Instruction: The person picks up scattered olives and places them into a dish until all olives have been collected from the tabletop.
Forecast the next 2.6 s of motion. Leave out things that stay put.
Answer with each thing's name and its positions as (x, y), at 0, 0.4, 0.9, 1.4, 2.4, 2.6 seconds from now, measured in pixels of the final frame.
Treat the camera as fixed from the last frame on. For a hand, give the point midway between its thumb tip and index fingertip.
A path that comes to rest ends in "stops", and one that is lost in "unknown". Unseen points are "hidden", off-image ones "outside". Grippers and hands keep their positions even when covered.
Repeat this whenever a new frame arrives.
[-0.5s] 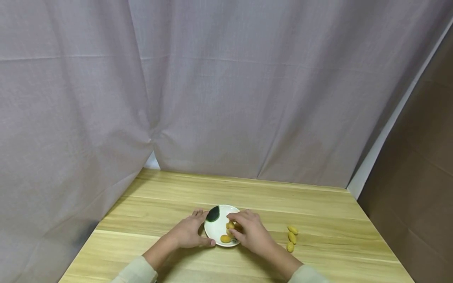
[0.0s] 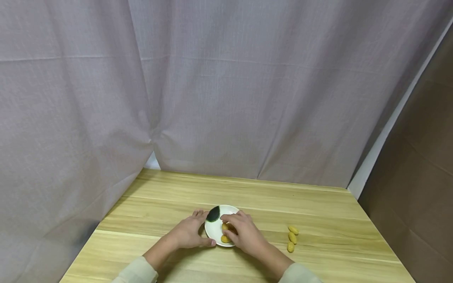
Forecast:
right hand: (229, 224) (228, 224) (228, 225) (230, 225) (265, 226) (272, 227)

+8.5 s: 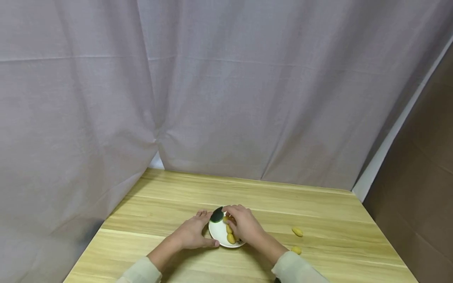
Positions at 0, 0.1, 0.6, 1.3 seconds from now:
right hand: (232, 215) (232, 216) (233, 215) (269, 218)

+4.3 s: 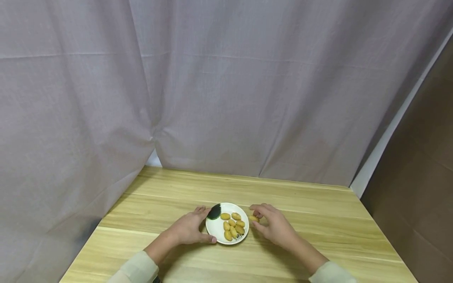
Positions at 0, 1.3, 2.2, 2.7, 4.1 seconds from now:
yellow olive: (254, 219) (220, 230) (219, 234) stops
yellow olive: hidden (293, 248) (293, 248) hidden (288, 238)
right hand: (259, 215) (224, 226) (226, 232) (251, 229) (291, 239)

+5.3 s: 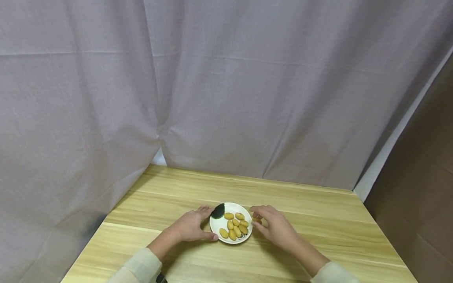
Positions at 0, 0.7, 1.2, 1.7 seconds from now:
yellow olive: (257, 216) (235, 217) (224, 221) (221, 221)
right hand: (258, 216) (235, 216) (225, 217) (223, 219)

